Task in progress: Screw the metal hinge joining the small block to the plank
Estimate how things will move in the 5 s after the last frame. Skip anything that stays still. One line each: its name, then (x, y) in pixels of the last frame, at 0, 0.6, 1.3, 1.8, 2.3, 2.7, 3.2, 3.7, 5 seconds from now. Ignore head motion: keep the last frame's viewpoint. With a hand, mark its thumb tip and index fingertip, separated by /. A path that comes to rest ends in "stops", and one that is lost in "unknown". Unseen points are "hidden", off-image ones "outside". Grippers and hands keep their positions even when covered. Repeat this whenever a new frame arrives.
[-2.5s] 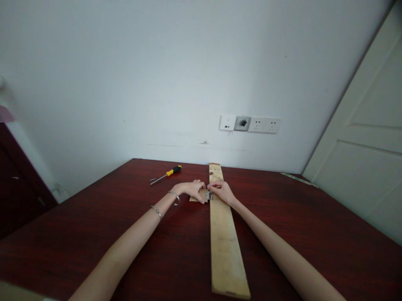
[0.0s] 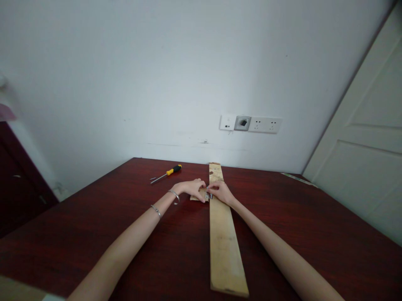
left hand: (205, 203)/(205, 190) (204, 204)/(205, 191) (204, 205)/(205, 192) (204, 206)/(206, 192) (197, 180)/(198, 175) (201, 205)/(204, 189) (205, 206)/(205, 193) stops
right hand: (207, 190)/(206, 191) (208, 189)/(207, 187) (213, 183)/(211, 184) (213, 183)/(211, 184) (213, 183)/(211, 185) (210, 190)/(207, 189) stops

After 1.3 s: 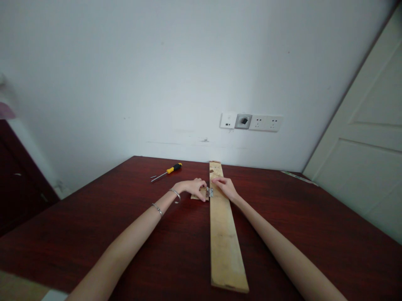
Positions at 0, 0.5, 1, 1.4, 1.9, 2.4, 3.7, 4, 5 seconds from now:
left hand: (205, 203)/(206, 190) (204, 204)/(206, 190) (198, 179)/(198, 173) (201, 203)/(204, 187) stops
right hand: (214, 181)/(211, 182) (213, 181)/(211, 182) (214, 181)/(211, 183) (211, 188)/(207, 187) (209, 189)/(206, 188) (209, 189)/(207, 190) (208, 188)/(207, 189) (208, 188)/(207, 189) (214, 181)/(210, 182)

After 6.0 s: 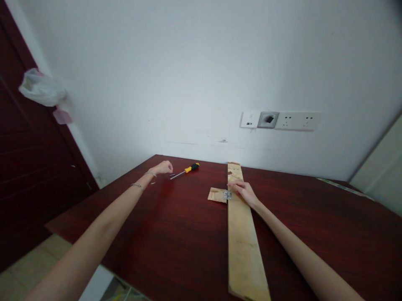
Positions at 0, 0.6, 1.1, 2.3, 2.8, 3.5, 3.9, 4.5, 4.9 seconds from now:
small metal screw: (173, 175) (173, 175) (191, 159) (231, 174) (225, 190) (225, 194) stops
left hand: (172, 172)/(172, 172) (170, 176)/(171, 178) (189, 163)/(189, 164) (230, 179)/(231, 179) (217, 205)/(223, 188) (222, 205)/(222, 192) stops
right hand: (231, 185)/(227, 186) (231, 185)/(228, 187) (232, 182)/(229, 184) (232, 175)/(231, 178) (225, 189)/(225, 190) (224, 194)/(225, 194) stops

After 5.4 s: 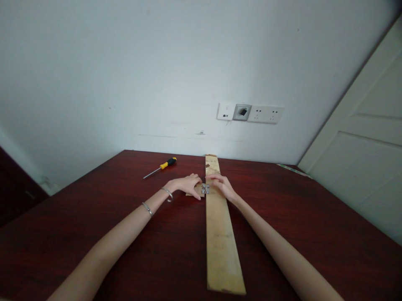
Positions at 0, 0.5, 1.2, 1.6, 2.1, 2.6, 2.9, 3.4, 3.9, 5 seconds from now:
yellow and black screwdriver: (163, 166) (163, 166) (165, 164) (168, 162) (200, 152) (210, 156) (212, 153) (220, 147) (214, 152) (207, 157)
left hand: (200, 199)/(201, 185) (194, 179)/(194, 168) (167, 167)/(165, 165) (170, 163)/(167, 164) (204, 152)/(201, 157) (214, 156)/(212, 158) (210, 154)/(211, 149) (196, 189)/(203, 169) (198, 203)/(202, 184) (200, 202)/(199, 187)
right hand: (212, 183)/(205, 179) (215, 178)/(210, 176) (214, 178)/(212, 177) (215, 176)/(212, 175) (217, 145)/(217, 139) (213, 147)/(214, 138) (213, 145)/(217, 135) (221, 142)/(228, 125) (216, 145)/(221, 130) (209, 150)/(213, 135)

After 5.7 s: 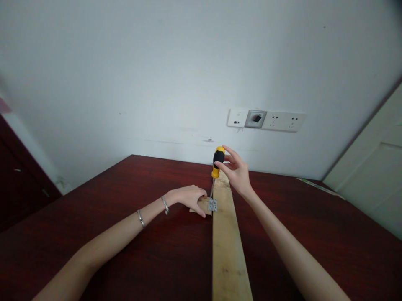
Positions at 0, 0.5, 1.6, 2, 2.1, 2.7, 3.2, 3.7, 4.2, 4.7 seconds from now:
left hand: (206, 220)/(205, 202) (206, 219)/(205, 202) (206, 219)/(205, 201) (207, 219)/(205, 200) (207, 219)/(205, 201) (206, 218)/(206, 201) (206, 219)/(206, 200) (207, 218)/(212, 199) stops

